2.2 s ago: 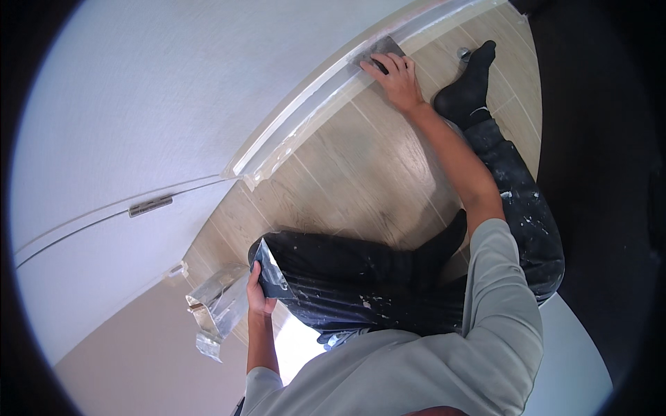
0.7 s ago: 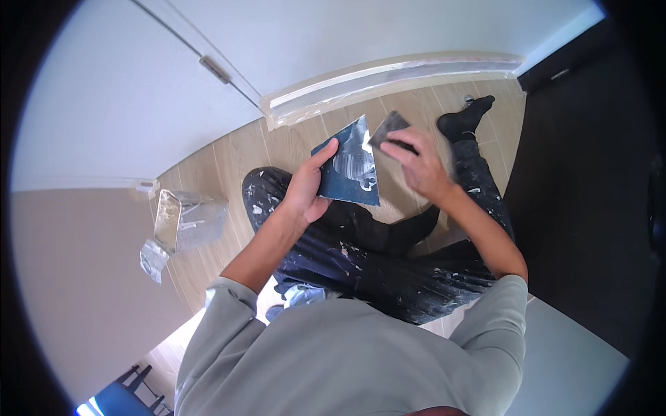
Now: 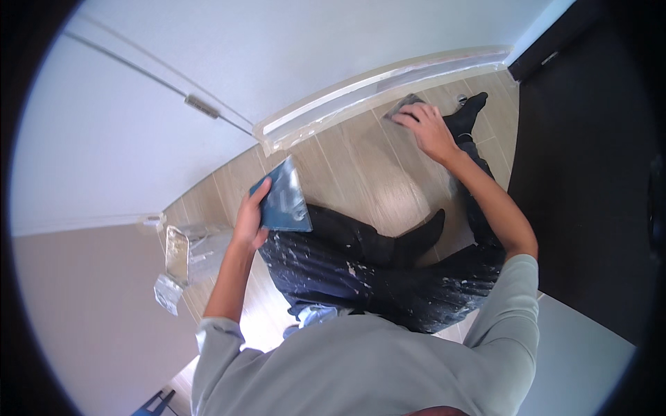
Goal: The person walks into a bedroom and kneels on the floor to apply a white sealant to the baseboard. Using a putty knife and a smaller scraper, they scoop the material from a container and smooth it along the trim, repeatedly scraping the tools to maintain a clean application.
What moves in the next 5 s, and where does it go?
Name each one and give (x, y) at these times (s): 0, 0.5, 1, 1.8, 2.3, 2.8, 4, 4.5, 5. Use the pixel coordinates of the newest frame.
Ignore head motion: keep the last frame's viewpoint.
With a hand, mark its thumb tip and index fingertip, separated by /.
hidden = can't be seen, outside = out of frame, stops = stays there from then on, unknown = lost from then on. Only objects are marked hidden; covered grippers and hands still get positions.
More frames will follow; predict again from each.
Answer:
blue scraper: (283, 199) (257, 228) (256, 229) (256, 229) (254, 229) (255, 230) (237, 270) (227, 243) (209, 272)
gray metal putty knife: (405, 108) (397, 84) (397, 83) (403, 80) (407, 79) (408, 80) (291, 136) (289, 283) (253, 269)
left hand: (267, 182)/(278, 183) (248, 216)/(259, 214) (245, 216)/(258, 213) (246, 216)/(258, 212) (246, 215)/(258, 212) (246, 217)/(258, 213) (200, 263)/(218, 249) (192, 267)/(204, 240) (184, 289)/(191, 266)
right hand: (416, 129)/(396, 118) (396, 100)/(386, 86) (395, 100)/(385, 86) unknown

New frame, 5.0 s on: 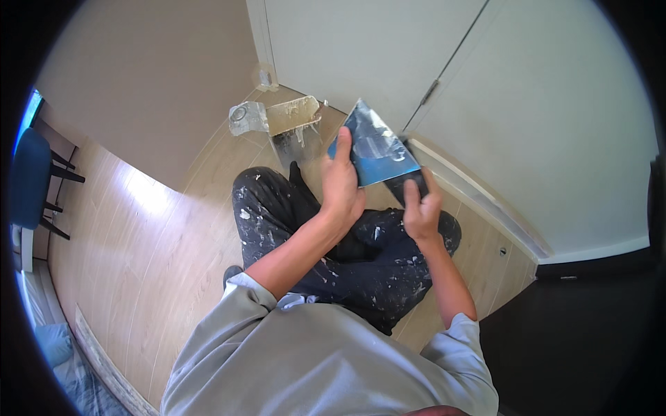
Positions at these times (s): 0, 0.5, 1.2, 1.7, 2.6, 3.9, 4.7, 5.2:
blue scraper: (375, 149) (320, 135) (368, 201) (357, 174) (329, 167) (337, 157) (305, 137) (272, 108)
gray metal putty knife: (407, 181) (396, 167) (420, 174) (373, 191) (388, 166) (385, 185) (348, 127) (303, 116)
left hand: (344, 131)/(361, 131) (294, 126)/(308, 126) (360, 184)/(363, 195) (352, 158)/(364, 167) (306, 156)/(321, 158) (323, 152)/(330, 165) (282, 129)/(294, 130) (260, 102)/(265, 114)
right hand: (414, 178)/(412, 166) (400, 171)/(401, 162) (433, 180)/(429, 177) (377, 205)/(365, 190) (395, 181)/(396, 165) (402, 186)/(394, 183) (354, 136)/(346, 130) (316, 127)/(312, 114)

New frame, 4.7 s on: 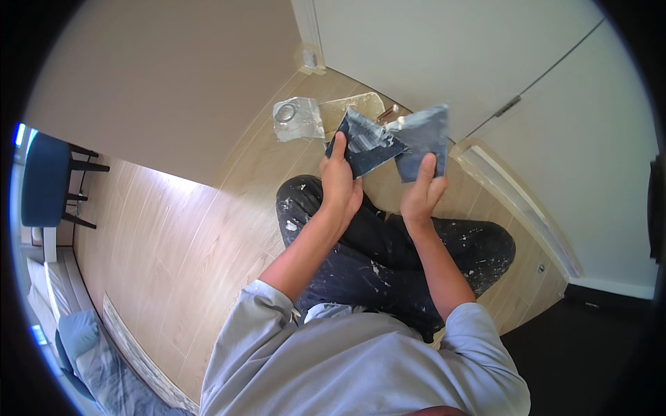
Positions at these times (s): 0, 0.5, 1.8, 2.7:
blue scraper: (365, 144) (322, 103) (317, 193) (302, 202)
gray metal putty knife: (421, 140) (364, 119) (373, 120) (329, 168)
left hand: (337, 133)/(352, 133) (308, 97)/(314, 110) (289, 189)/(305, 185) (280, 183)/(297, 175)
right hand: (430, 155)/(417, 143) (380, 134)/(375, 117) (369, 102)/(369, 98) (370, 124)/(372, 120)

